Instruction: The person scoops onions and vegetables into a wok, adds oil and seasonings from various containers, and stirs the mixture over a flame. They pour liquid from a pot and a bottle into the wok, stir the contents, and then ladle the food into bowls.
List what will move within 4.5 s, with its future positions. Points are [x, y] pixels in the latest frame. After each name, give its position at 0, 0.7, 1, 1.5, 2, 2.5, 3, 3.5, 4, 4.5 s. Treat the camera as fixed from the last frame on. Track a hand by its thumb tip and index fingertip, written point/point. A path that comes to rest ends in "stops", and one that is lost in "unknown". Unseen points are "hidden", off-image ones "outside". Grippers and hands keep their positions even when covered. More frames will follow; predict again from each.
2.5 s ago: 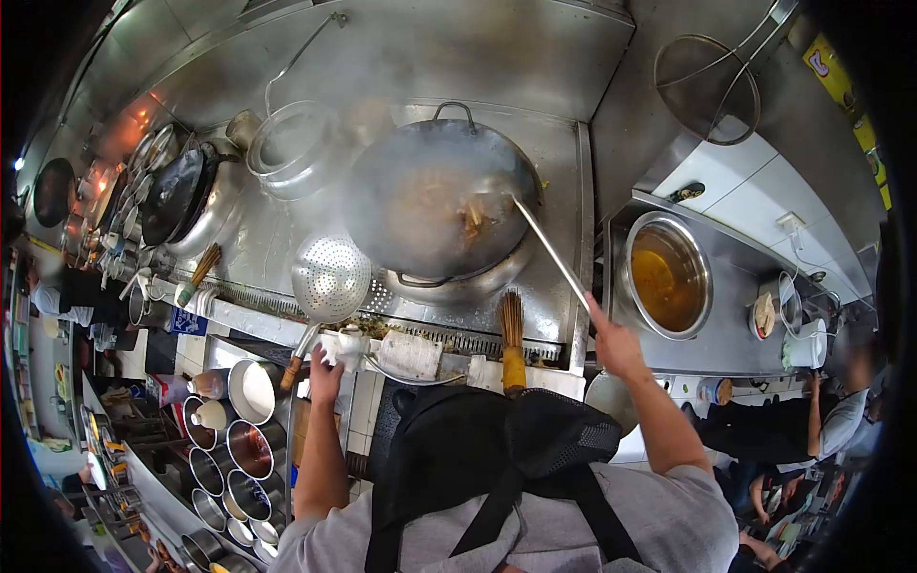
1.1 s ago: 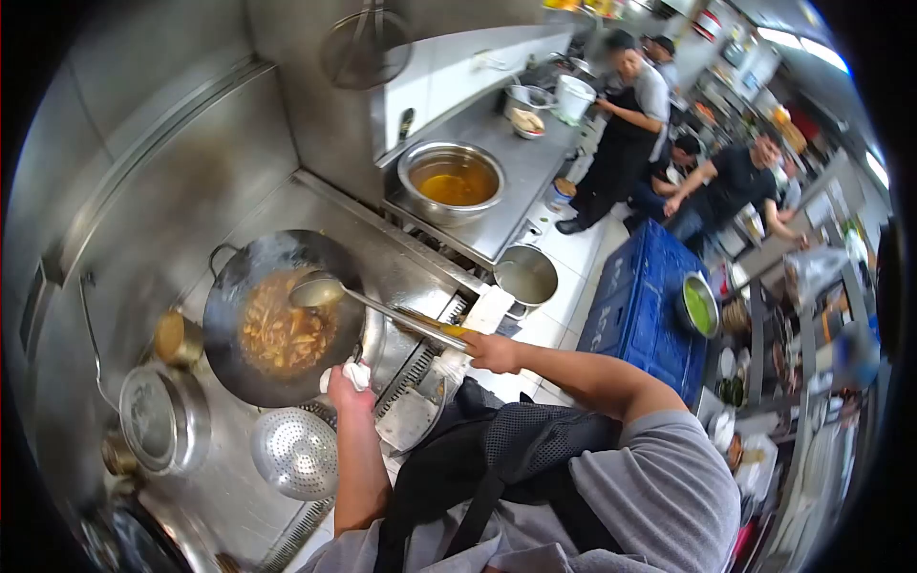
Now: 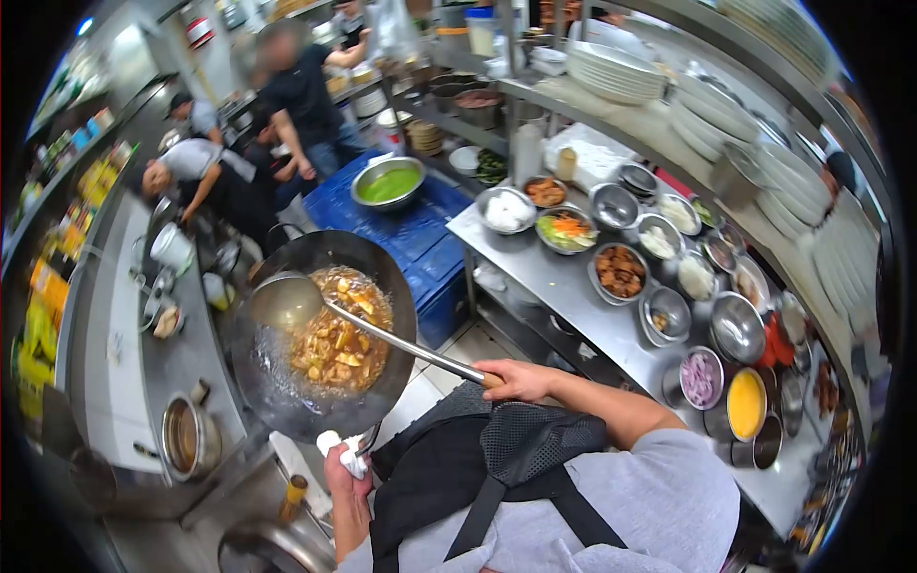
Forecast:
large black wok: [324, 335] [416, 321] [413, 332] [502, 334] [525, 334] [518, 341] [511, 328] [499, 322] stops
long metal ladle with wooden handle: [380, 334] [498, 359] [485, 381] [551, 403] [565, 408] [532, 403] [533, 401] [536, 384] [530, 381] [532, 397]
small white cloth: [342, 453] [363, 402] [362, 400] [433, 388] [445, 389] [447, 389] [456, 399] [452, 395] stops
left hand: [340, 439]/[347, 435] [370, 394]/[373, 395] [370, 395]/[371, 394] [445, 384]/[445, 384] [463, 383]/[463, 386] [465, 382]/[464, 388] [470, 391]/[472, 394] [465, 381]/[467, 384] [460, 379]/[462, 385] [457, 388]/[459, 387]
right hand: [484, 394]/[466, 370] [500, 470]/[511, 446] [487, 487]/[499, 466] [529, 503]/[547, 481] [536, 498]/[557, 475] [527, 480]/[552, 446] [535, 505]/[542, 486] [551, 480]/[560, 461] [526, 451]/[525, 441] [523, 489]/[543, 476]

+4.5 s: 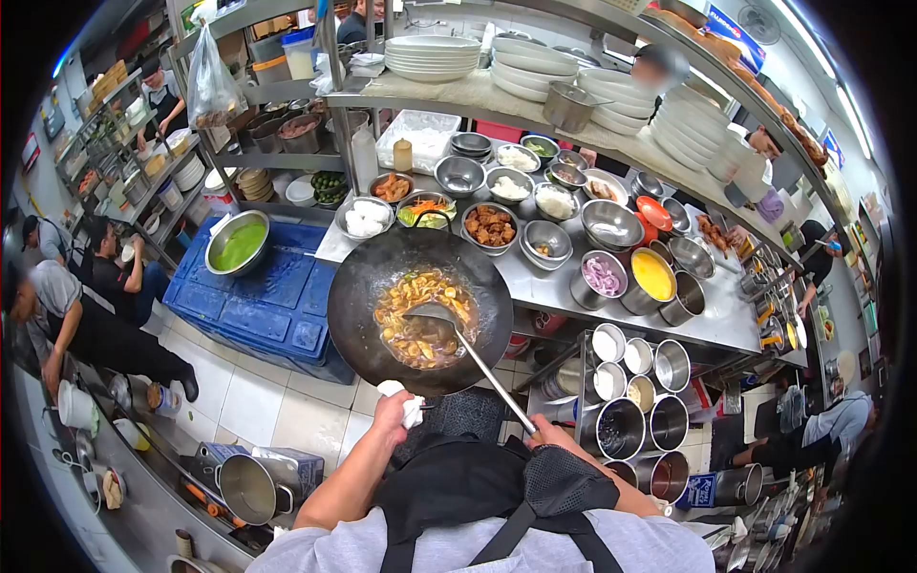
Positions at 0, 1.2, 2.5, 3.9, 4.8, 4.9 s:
large black wok: [420, 311] [412, 314] [389, 254] [313, 294] [283, 399] [283, 395]
long metal ladle with wooden handle: [479, 361] [449, 332] [459, 303] [496, 195] [367, 358] [363, 397]
small white cloth: [404, 404] [404, 396] [368, 333] [346, 380] [342, 455] [345, 446]
left hand: [410, 392]/[411, 390] [411, 385]/[412, 383] [377, 321]/[377, 320] [343, 365]/[341, 363] [341, 447]/[327, 447] [344, 443]/[329, 447]
right hand: [525, 437]/[532, 417] [488, 384]/[478, 343] [478, 308]/[466, 295] [527, 243]/[515, 209] [414, 370]/[380, 348] [400, 408]/[377, 384]

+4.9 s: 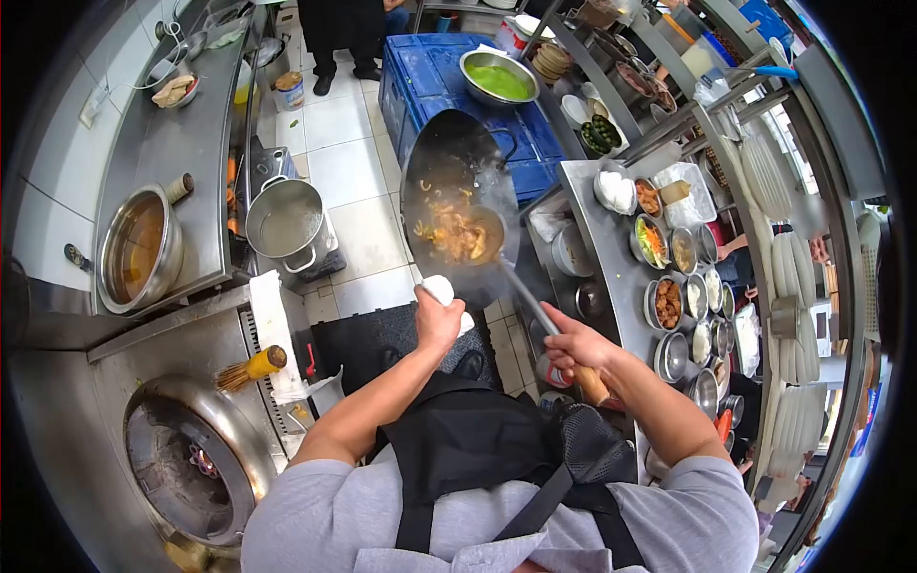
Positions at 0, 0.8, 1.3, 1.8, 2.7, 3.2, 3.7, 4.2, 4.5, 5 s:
large black wok: [458, 211] [527, 207] [624, 218] [599, 207] [496, 190] [436, 173] [423, 221] [455, 153] [477, 192] [512, 244]
long metal ladle with wooden handle: [527, 297] [607, 292] [735, 304] [723, 301] [544, 238] [503, 255] [514, 241] [517, 243] [530, 248] [686, 304]
small white cloth: [446, 301] [472, 298] [571, 282] [555, 279] [459, 277] [432, 267] [390, 287] [416, 238] [429, 247] [455, 294]
left hand: [451, 299]/[430, 285] [486, 292]/[482, 283] [578, 272]/[577, 274] [563, 267]/[563, 269] [472, 270]/[466, 261] [443, 265]/[415, 256] [403, 278]/[403, 274] [430, 245]/[398, 227] [440, 241]/[428, 234] [465, 281]/[463, 283]
right hand: [548, 339]/[544, 301] [634, 343]/[618, 310] [740, 339]/[734, 316] [701, 342]/[718, 319] [587, 310]/[585, 263] [529, 303]/[523, 264] [586, 311]/[551, 277] [535, 280]/[529, 243] [579, 299]/[548, 265] [694, 349]/[684, 321]

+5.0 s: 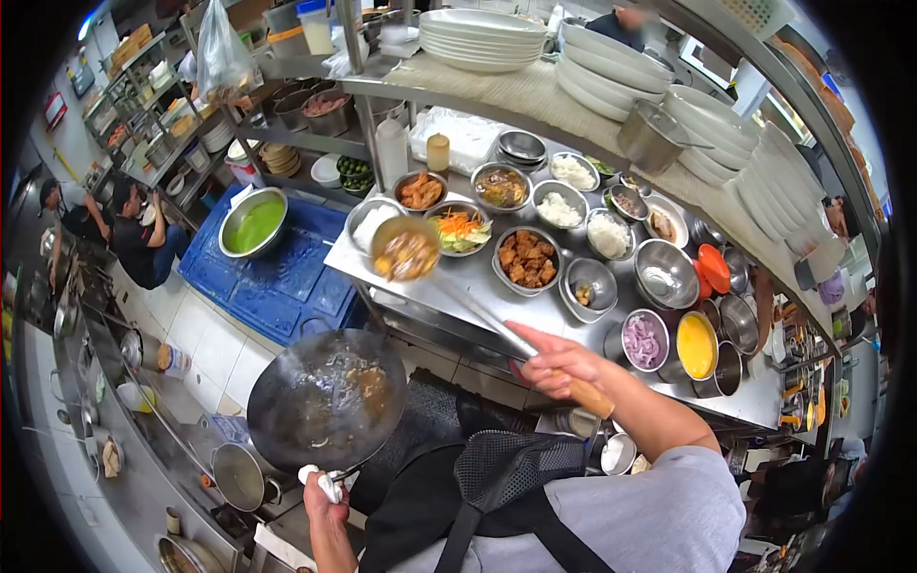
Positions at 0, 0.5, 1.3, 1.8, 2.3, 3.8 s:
large black wok: [327, 403] [311, 393] [307, 400] [300, 391] [253, 404] [296, 412]
long metal ladle with wooden handle: [484, 315] [551, 210] [562, 198] [555, 223] [371, 374] [561, 215]
small white cloth: [322, 481] [326, 475] [330, 481] [320, 472] [293, 478] [321, 490]
left hand: [320, 466]/[320, 469] [318, 456]/[321, 459] [317, 463]/[323, 465] [312, 456]/[314, 458] [294, 467]/[284, 462] [303, 472]/[311, 472]
right hand: [533, 359]/[508, 323] [570, 253]/[563, 219] [585, 254]/[580, 215] [574, 272]/[573, 233] [418, 405]/[393, 365] [596, 272]/[585, 234]

